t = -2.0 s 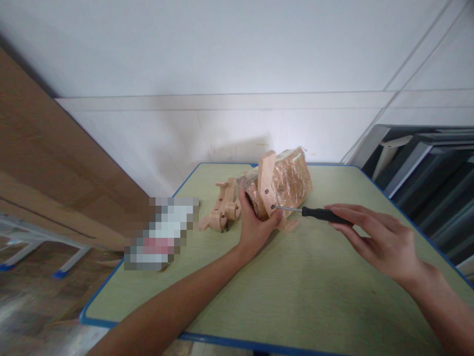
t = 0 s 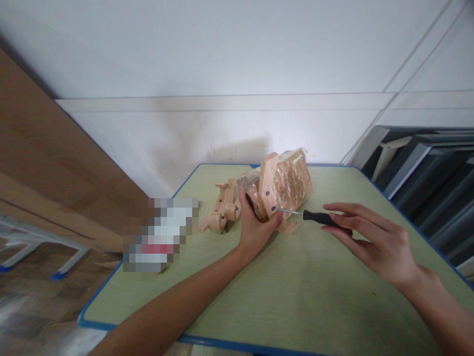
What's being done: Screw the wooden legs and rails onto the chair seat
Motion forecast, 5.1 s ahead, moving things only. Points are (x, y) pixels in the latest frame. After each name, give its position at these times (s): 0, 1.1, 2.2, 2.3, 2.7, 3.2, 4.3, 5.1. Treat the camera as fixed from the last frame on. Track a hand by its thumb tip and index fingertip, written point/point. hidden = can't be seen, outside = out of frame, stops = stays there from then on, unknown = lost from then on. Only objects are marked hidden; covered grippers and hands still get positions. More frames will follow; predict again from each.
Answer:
right hand: (331, 232)/(330, 225) (336, 228)/(328, 213) (335, 232)/(329, 223) (336, 234)/(333, 227) (339, 229)/(330, 216) (351, 229)/(331, 211) (337, 237)/(330, 220) (340, 237)/(330, 217)

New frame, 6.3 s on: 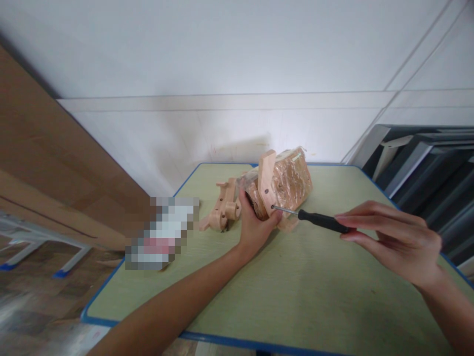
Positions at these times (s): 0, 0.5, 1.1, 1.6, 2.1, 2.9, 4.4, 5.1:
right hand: (344, 237)/(339, 224) (339, 234)/(342, 226) (340, 234)/(345, 232) (341, 234)/(344, 225) (348, 231)/(338, 215) (347, 235)/(341, 220) (338, 234)/(335, 217) (347, 237)/(339, 226)

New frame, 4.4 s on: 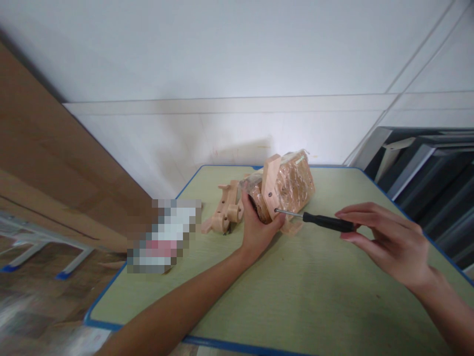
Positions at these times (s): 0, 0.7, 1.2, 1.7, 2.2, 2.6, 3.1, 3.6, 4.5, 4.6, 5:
right hand: (342, 237)/(339, 220) (351, 240)/(344, 229) (349, 241)/(342, 227) (345, 249)/(344, 236) (341, 246)/(350, 249) (345, 246)/(354, 245) (347, 246)/(339, 236) (346, 248)/(342, 230) (341, 246)/(352, 243) (340, 244)/(353, 244) (340, 242)/(339, 226)

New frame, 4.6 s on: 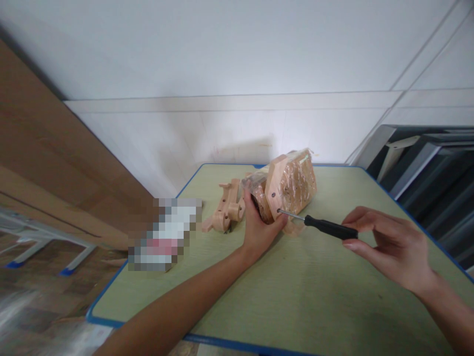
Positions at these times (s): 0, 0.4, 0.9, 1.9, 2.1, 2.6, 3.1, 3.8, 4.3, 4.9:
right hand: (342, 243)/(356, 244) (342, 242)/(342, 226) (353, 248)/(342, 237) (346, 240)/(354, 239) (343, 243)/(354, 240) (343, 245)/(353, 240) (342, 251)/(341, 247) (348, 248)/(349, 238) (345, 243)/(361, 245) (348, 251)/(341, 244)

